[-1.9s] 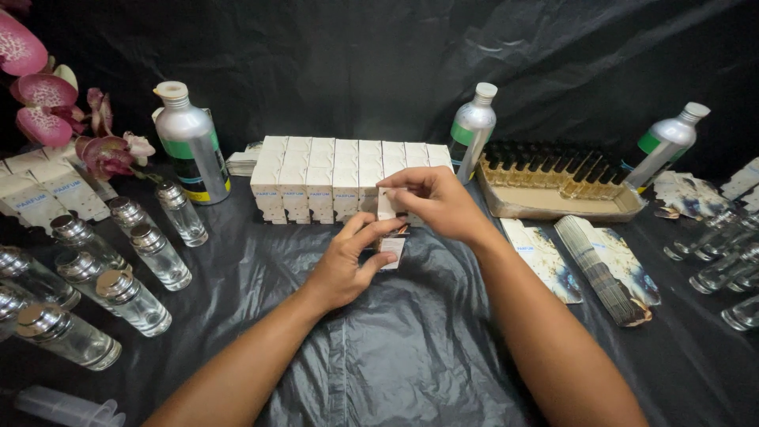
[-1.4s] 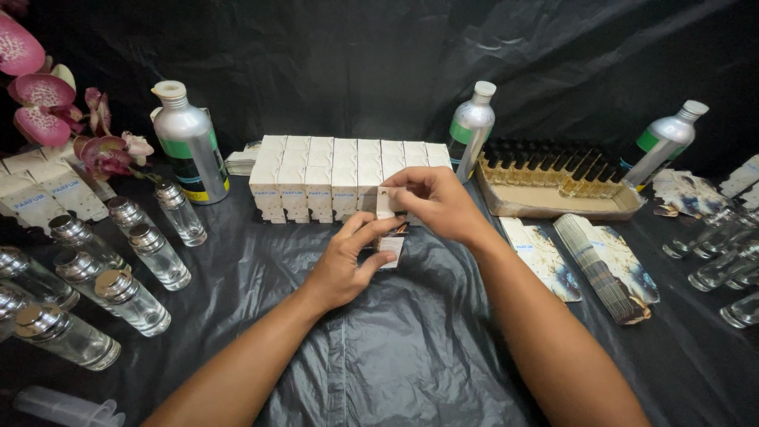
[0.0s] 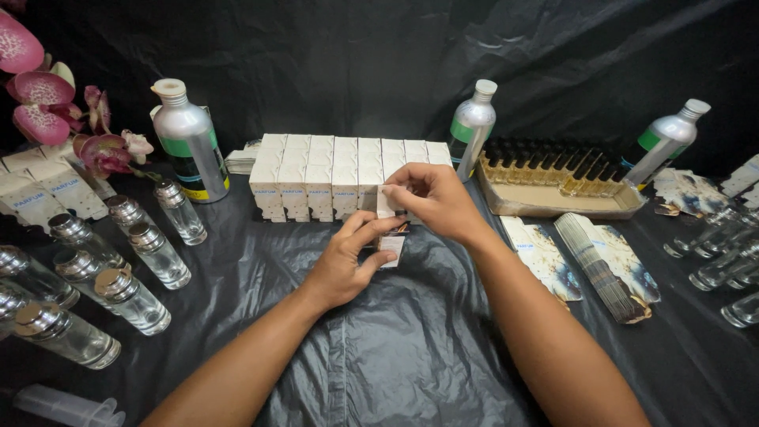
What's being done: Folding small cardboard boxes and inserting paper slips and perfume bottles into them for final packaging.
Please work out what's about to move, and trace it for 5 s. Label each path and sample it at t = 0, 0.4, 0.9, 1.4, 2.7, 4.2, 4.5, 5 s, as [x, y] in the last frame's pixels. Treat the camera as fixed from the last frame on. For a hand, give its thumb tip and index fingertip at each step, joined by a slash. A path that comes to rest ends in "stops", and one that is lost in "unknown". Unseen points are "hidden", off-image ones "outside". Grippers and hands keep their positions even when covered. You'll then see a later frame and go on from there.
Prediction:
small printed perfume box: [389, 238] [390, 238] [389, 239] [389, 238] [390, 239] [438, 200] stops
left hand: [396, 252]/[404, 219] [396, 253]/[403, 221] [396, 252]/[404, 219] [395, 253]/[401, 222] [390, 245]/[387, 220] [426, 195]/[426, 181] [431, 198]/[429, 178] [461, 205]/[463, 193]
right hand: [387, 190]/[381, 187] [384, 192]/[382, 188] [386, 191]/[383, 187] [388, 205]/[380, 183] [400, 244]/[391, 227] [448, 202]/[447, 182] [443, 209]/[445, 180] [485, 204]/[494, 181]

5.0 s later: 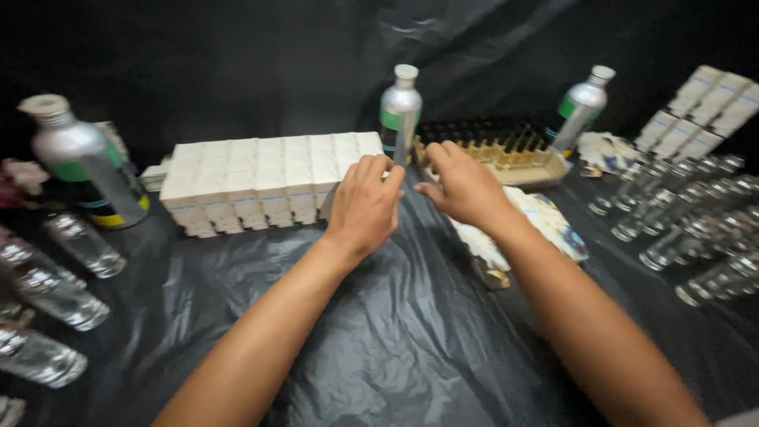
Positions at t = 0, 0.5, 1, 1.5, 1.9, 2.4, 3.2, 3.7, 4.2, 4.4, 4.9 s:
small printed perfume box: [484, 247] [490, 244] [494, 240] [478, 185] [265, 166] [163, 181] [121, 184] [125, 188] [148, 193] [146, 189] [163, 193]
left hand: [397, 193]/[396, 182] [449, 236]/[455, 234] [460, 229]/[465, 223] [471, 178]/[431, 151] [352, 197]/[338, 110] [316, 177]/[321, 145] [279, 129]/[284, 158] [284, 132]/[293, 154] [295, 138]/[304, 166] [280, 132]/[290, 160] [297, 138]/[299, 164]
right hand: [421, 189]/[427, 165] [460, 236]/[487, 224] [477, 224]/[492, 213] [423, 164]/[432, 146] [332, 164]/[335, 125] [308, 159]/[331, 87] [301, 220]/[314, 193] [309, 205]/[321, 172] [314, 175]/[322, 147] [309, 219]/[310, 182] [315, 199]/[318, 161]

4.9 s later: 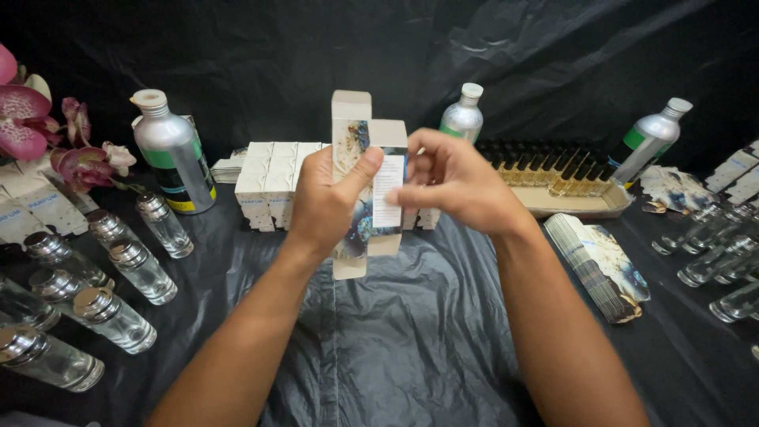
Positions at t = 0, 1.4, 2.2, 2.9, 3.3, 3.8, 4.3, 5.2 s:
small printed perfume box: [368, 186] [382, 198] [369, 191] [375, 193] [379, 195] [382, 195] [401, 208] [396, 266]
left hand: [386, 144]/[382, 169] [399, 157]/[394, 187] [380, 153]/[372, 190] [383, 154]/[381, 194] [387, 157]/[381, 197] [388, 151]/[385, 184] [419, 203]/[398, 172] [419, 272]/[389, 232]
right hand: [389, 203]/[394, 167] [392, 181]/[407, 169] [382, 235]/[383, 193] [380, 240]/[379, 192] [389, 184]/[406, 156] [405, 187]/[406, 179] [421, 176]/[418, 170] [382, 199]/[380, 198]

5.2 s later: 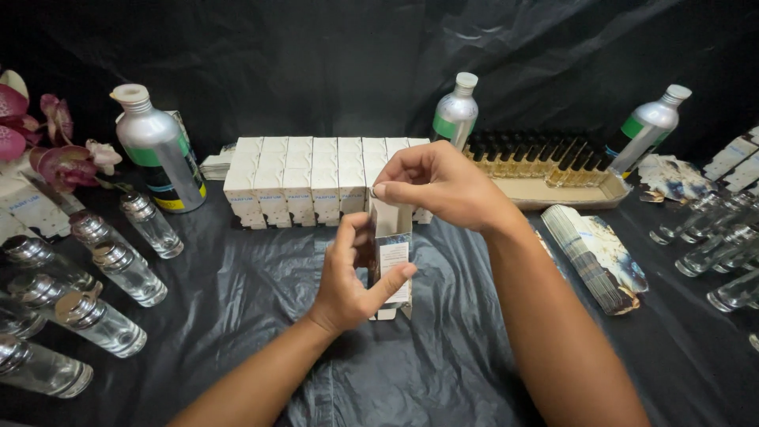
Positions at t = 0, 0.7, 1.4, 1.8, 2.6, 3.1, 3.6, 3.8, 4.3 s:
right hand: [375, 194]/[374, 193] [383, 195]/[375, 192] [387, 195]/[375, 193] [372, 195]/[371, 194] [384, 199]/[376, 198] [377, 200]/[372, 201] [376, 199]/[372, 198] [388, 201]/[373, 200] [391, 188]/[380, 175]

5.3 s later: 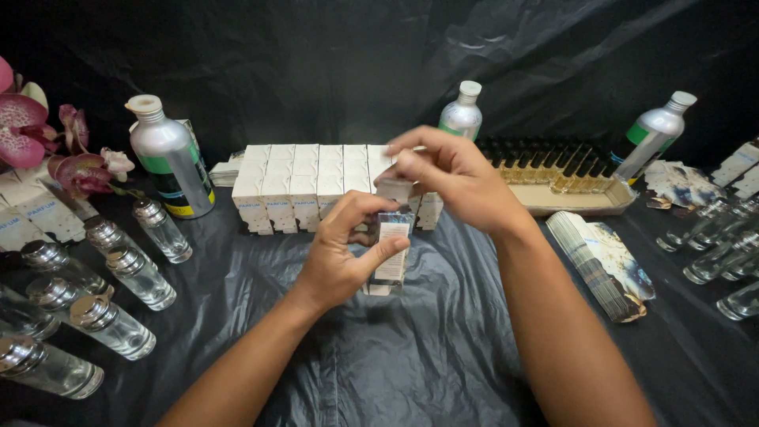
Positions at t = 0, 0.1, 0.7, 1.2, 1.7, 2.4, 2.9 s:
small printed perfume box: [390, 246] [388, 245] [385, 242] [385, 237] [414, 243] [479, 243] [496, 236]
left hand: [405, 242]/[395, 204] [405, 237]/[392, 199] [395, 232]/[366, 195] [386, 214]/[361, 192] [412, 265]/[392, 202] [489, 270]/[476, 231] [512, 251]/[490, 220]
right hand: [397, 158]/[383, 150] [387, 175]/[379, 175] [381, 202]/[385, 196] [384, 222]/[382, 179] [426, 252]/[415, 197] [536, 155]/[541, 155] [564, 181]/[554, 163]

